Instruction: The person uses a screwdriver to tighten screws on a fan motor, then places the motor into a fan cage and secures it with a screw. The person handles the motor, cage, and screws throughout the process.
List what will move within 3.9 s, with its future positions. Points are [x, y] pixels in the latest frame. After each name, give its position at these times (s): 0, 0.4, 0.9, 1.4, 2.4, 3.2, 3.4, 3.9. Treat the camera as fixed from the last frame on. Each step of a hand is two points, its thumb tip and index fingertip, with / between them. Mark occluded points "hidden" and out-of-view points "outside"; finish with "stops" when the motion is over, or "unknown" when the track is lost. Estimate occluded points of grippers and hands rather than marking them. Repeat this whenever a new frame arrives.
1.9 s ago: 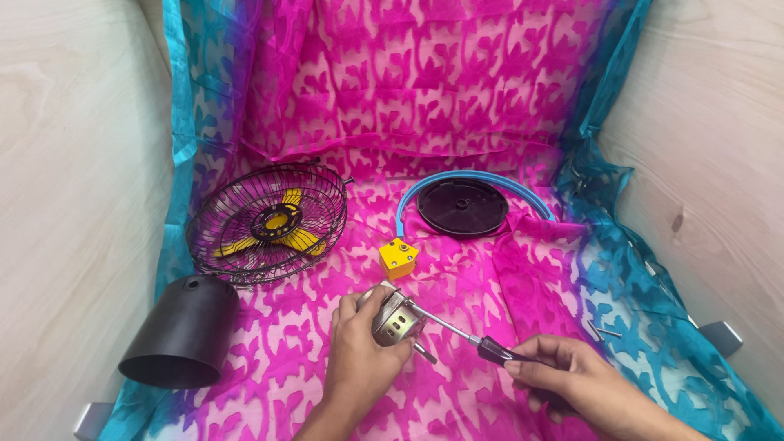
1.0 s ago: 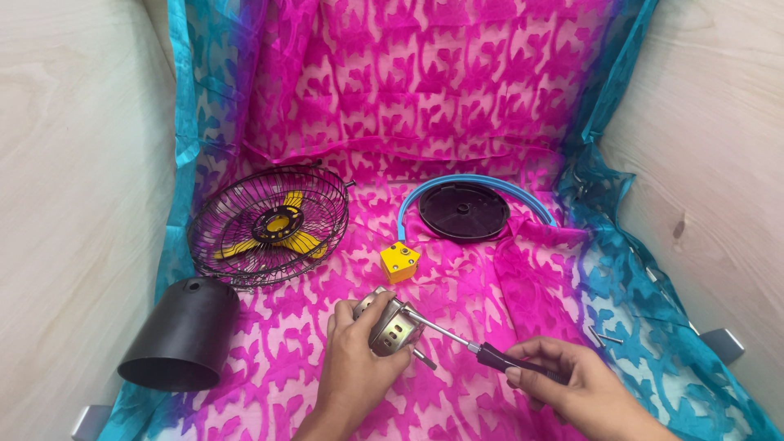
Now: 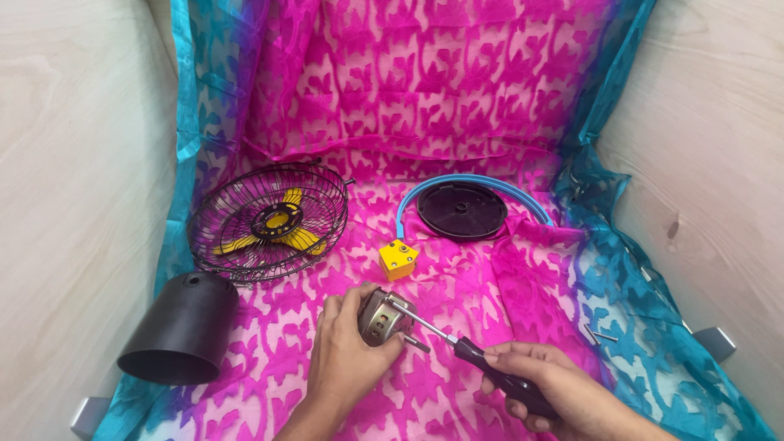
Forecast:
silver metal fan motor: [382, 320] [370, 324] [367, 345] [371, 324] [375, 327] stops
black-handled screwdriver: [472, 353] [489, 354] [479, 361] [471, 362] stops
left hand: [399, 338]/[370, 280] [386, 356]/[337, 287] [383, 367]/[332, 305] [393, 340]/[362, 297] [395, 342]/[360, 305] [397, 345]/[357, 312] stops
right hand: [492, 354]/[485, 364] [513, 362]/[507, 368] [500, 366]/[496, 374] [498, 378]/[486, 370] [488, 379]/[483, 376] [493, 397]/[488, 382] [497, 397]/[497, 384] [493, 402]/[492, 380]

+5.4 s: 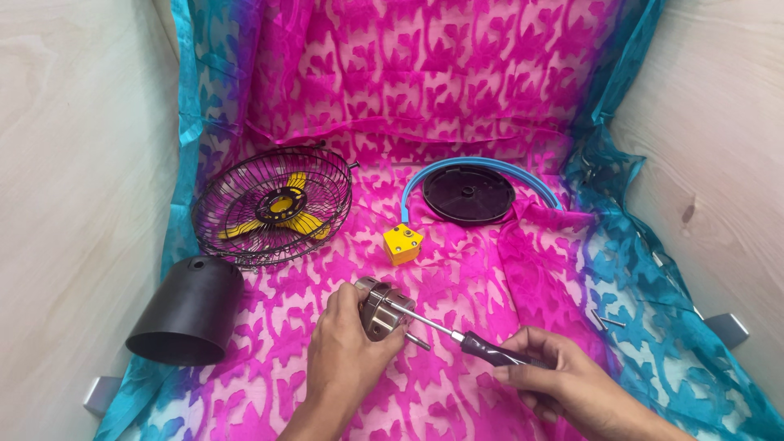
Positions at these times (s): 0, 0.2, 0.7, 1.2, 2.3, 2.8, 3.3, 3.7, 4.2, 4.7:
right hand: [497, 370]/[502, 365] [504, 352]/[495, 370] [500, 367]/[497, 359] [499, 375]/[499, 355] [503, 340]/[487, 355] [499, 342]/[491, 365] [497, 358]/[493, 353] [492, 365]/[493, 356] [497, 344]/[488, 365] [496, 348]/[499, 360]

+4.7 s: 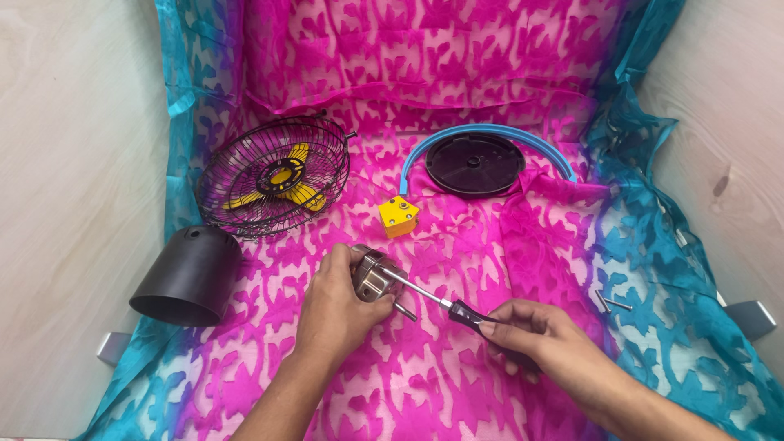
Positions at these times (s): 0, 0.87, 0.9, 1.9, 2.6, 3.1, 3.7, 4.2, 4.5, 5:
right hand: [486, 330]/[491, 342] [487, 319]/[483, 335] [486, 319]/[483, 335] [487, 327]/[486, 336] [489, 324]/[485, 342] [488, 331]/[494, 339] [486, 333]/[491, 331] [481, 340]/[488, 327] stops

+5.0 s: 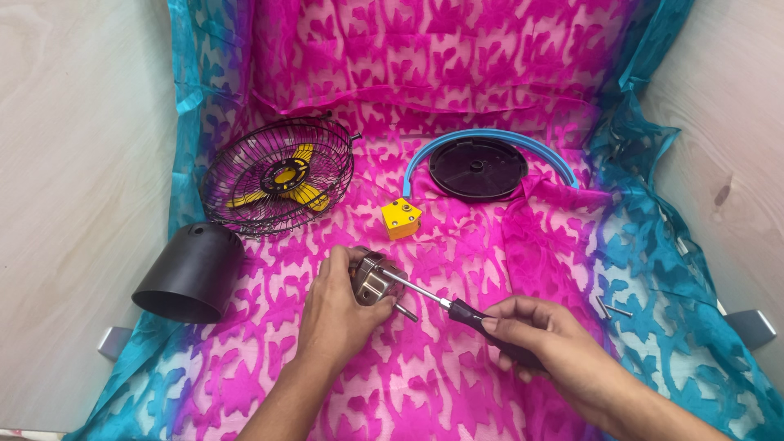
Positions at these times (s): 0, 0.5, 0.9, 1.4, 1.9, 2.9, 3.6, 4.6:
right hand: [490, 325]/[487, 329] [483, 341]/[488, 329] [484, 328]/[489, 338] [486, 346]/[485, 332] [484, 335]/[488, 327] [481, 332]/[483, 322] [485, 340]/[480, 319] [487, 342]/[483, 311]

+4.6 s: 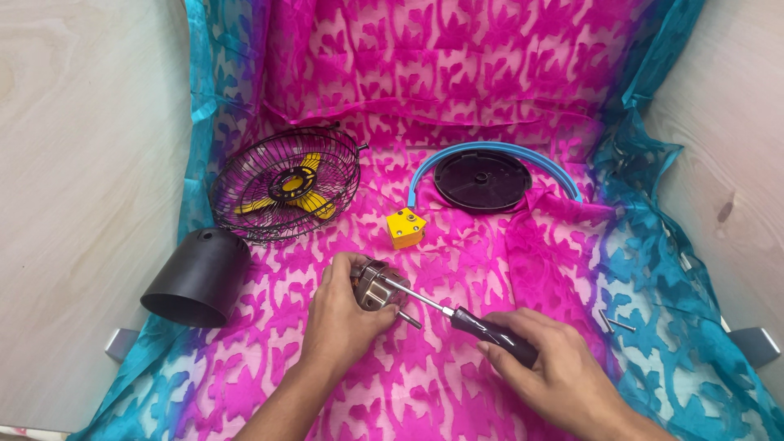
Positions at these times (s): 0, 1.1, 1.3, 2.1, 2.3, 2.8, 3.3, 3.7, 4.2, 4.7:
black-handled screwdriver: [463, 320] [458, 325] [456, 329] [458, 330] [459, 328] [456, 332] [457, 336] [456, 338] [455, 339] [453, 328]
left hand: [391, 312]/[361, 267] [394, 311]/[360, 275] [391, 313]/[358, 279] [391, 315]/[357, 282] stops
right hand: [489, 352]/[486, 321] [479, 358]/[483, 344] [484, 365]/[483, 340] [477, 365]/[479, 340] [490, 363]/[489, 337] [482, 377]/[484, 350] [484, 346]/[484, 362] [482, 376]/[481, 352] [485, 342]/[478, 356] [478, 357]/[478, 340]

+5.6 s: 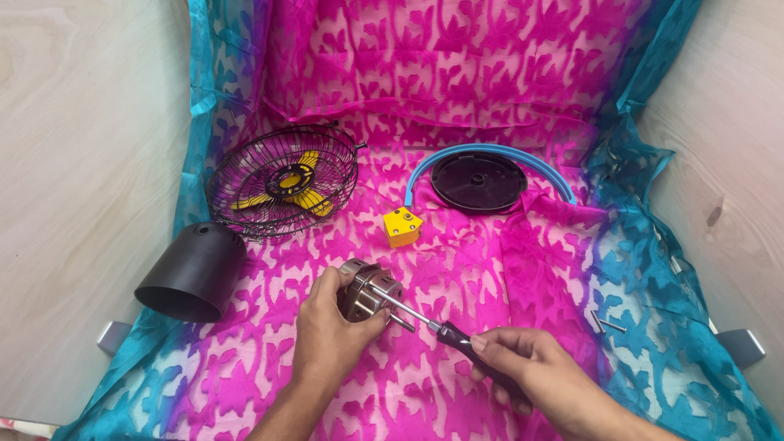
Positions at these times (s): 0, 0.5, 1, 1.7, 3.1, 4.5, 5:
silver metal fan motor: [369, 292] [367, 293] [367, 293] [365, 295] [367, 295] [363, 310] [361, 308]
right hand: [478, 347]/[471, 368] [471, 374]/[474, 351] [471, 346]/[460, 362] [469, 362]/[466, 344] [480, 340]/[473, 356] [467, 364]/[456, 342] [479, 361]/[473, 333]

